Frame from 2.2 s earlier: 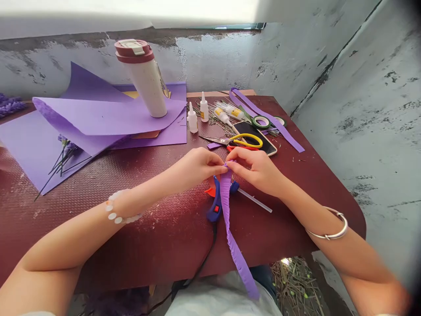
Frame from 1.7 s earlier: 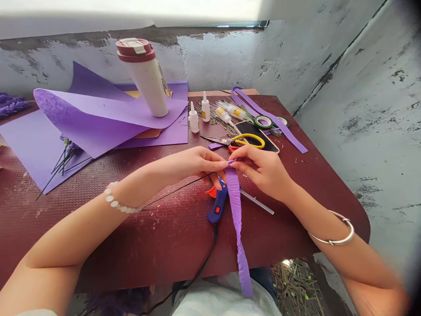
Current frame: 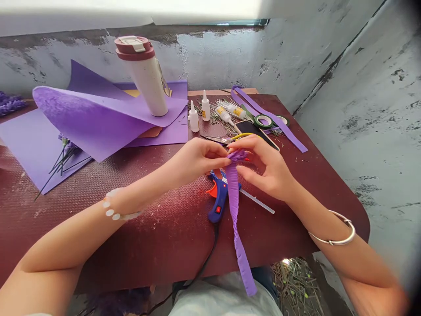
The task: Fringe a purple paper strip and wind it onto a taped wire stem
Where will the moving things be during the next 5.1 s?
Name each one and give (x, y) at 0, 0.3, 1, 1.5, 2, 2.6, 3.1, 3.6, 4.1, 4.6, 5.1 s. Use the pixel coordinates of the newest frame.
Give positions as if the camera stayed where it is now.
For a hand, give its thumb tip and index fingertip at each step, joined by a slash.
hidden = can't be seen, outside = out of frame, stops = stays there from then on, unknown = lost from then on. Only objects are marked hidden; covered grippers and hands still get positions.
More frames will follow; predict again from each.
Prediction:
fringed purple paper strip: (235, 217) (235, 218) (242, 218) (248, 218) (236, 216) (239, 216) (227, 211) (226, 217) (246, 220) (229, 218) (247, 217)
thin taped wire stem: hidden hidden (201, 172) (204, 173) (161, 171) (197, 173) (196, 175) (194, 176) (193, 178) hidden hidden
left hand: (233, 164)/(232, 167) (232, 165)/(230, 170) (234, 160)/(233, 172) (238, 157)/(236, 171) (233, 161)/(232, 167) (238, 155)/(237, 171) (234, 162)/(230, 168) (227, 164)/(224, 166) (237, 167)/(229, 175) (232, 168)/(225, 172) (237, 161)/(229, 175)
right hand: (235, 165)/(228, 152) (230, 162)/(225, 157) (235, 155)/(232, 156) (237, 155)/(234, 154) (235, 160)/(234, 154) (237, 157)/(234, 156) (233, 171)/(229, 148) (229, 163)/(229, 159) (233, 162)/(237, 163) (230, 164)/(229, 160) (233, 157)/(234, 157)

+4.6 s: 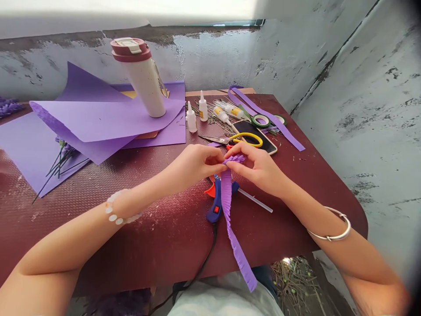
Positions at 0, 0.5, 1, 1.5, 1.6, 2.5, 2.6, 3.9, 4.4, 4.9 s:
fringed purple paper strip: (228, 218) (245, 217) (236, 219) (240, 215) (241, 214) (235, 220) (234, 218) (232, 215) (225, 210) (226, 213)
left hand: (229, 168)/(223, 172) (234, 161)/(227, 175) (227, 166)/(223, 171) (234, 161)/(228, 173) (233, 161)/(229, 171) (231, 168)/(225, 170) (233, 167)/(226, 171) (230, 165)/(227, 170) (230, 163)/(227, 172) (223, 164)/(222, 166)

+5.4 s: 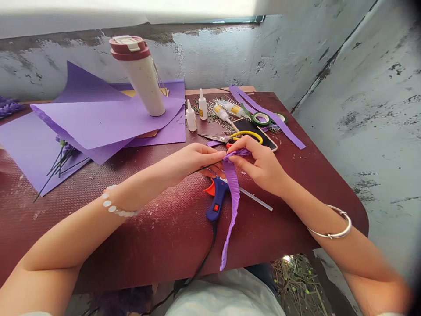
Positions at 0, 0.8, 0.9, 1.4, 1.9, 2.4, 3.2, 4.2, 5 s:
fringed purple paper strip: (235, 206) (227, 206) (228, 205) (229, 208) (238, 206) (233, 201) (229, 208) (223, 203) (236, 201)
thin taped wire stem: (201, 169) (164, 159) (165, 160) (177, 167) (191, 175) hidden hidden (168, 162) hidden
left hand: (230, 155)/(232, 170) (218, 159)/(219, 162) (219, 160)/(218, 162) (226, 162)/(225, 169) (233, 160)/(229, 177) (228, 161)/(224, 169) (225, 164)/(219, 171) (217, 160)/(215, 163) (232, 164)/(221, 174)
right hand: (231, 157)/(231, 156) (231, 164)/(227, 155) (227, 167)/(226, 153) (227, 158)/(226, 158) (231, 159)/(231, 161) (236, 159)/(228, 153) (228, 160)/(226, 159) (229, 159)/(222, 154) (233, 159)/(230, 165)

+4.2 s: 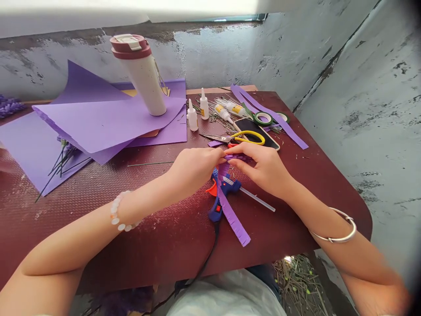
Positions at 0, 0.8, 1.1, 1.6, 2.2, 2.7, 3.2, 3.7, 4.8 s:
fringed purple paper strip: (225, 204) (238, 202) (228, 200) (235, 200) (233, 198) (227, 197) (231, 199) stops
left hand: (219, 160)/(217, 163) (234, 165)/(224, 174) (225, 163)/(222, 169) (231, 159)/(228, 174) (231, 162)/(228, 169) (223, 164)/(226, 164) (228, 167)/(229, 173) (230, 165)/(229, 171) (231, 162)/(229, 175)
right hand: (231, 160)/(224, 155) (236, 159)/(232, 166) (232, 165)/(224, 152) (234, 159)/(228, 159) (235, 159)/(231, 162) (231, 159)/(229, 157) (231, 161)/(229, 159) (236, 159)/(230, 163) (235, 159)/(230, 164)

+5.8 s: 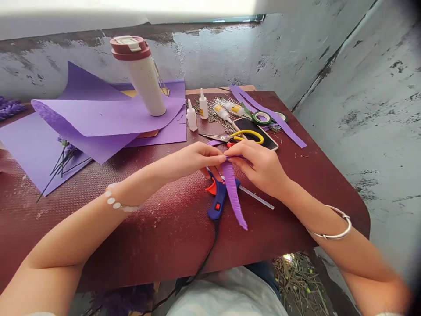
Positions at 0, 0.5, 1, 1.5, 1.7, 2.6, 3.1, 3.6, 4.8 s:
fringed purple paper strip: (232, 191) (228, 186) (233, 189) (230, 197) (225, 186) (234, 182) (228, 183) (231, 185) (226, 192)
left hand: (232, 159)/(228, 171) (223, 161)/(223, 164) (228, 159)/(226, 171) (230, 164)/(228, 174) (223, 161)/(223, 166) (230, 159)/(228, 167) (222, 159)/(219, 161) (229, 160)/(224, 171) (226, 170)/(222, 173)
right hand: (233, 157)/(226, 160) (231, 162)/(223, 150) (229, 160)/(224, 161) (233, 160)/(227, 162) (232, 162)/(225, 153) (235, 156)/(229, 162) (230, 163)/(223, 155) (232, 160)/(226, 161) (231, 167)/(229, 166)

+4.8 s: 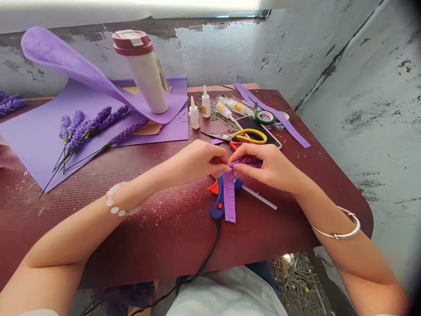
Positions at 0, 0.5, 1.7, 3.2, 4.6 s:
fringed purple paper strip: (229, 191) (236, 193) (231, 182) (230, 175) (228, 173)
left hand: (229, 169)/(224, 172) (234, 163)/(227, 178) (232, 162)/(229, 172) (229, 158)/(227, 163) (233, 159)/(231, 162)
right hand: (235, 167)/(233, 165) (236, 161)/(234, 162) (232, 159)/(230, 161) (237, 157)/(231, 158) (235, 154)/(234, 155)

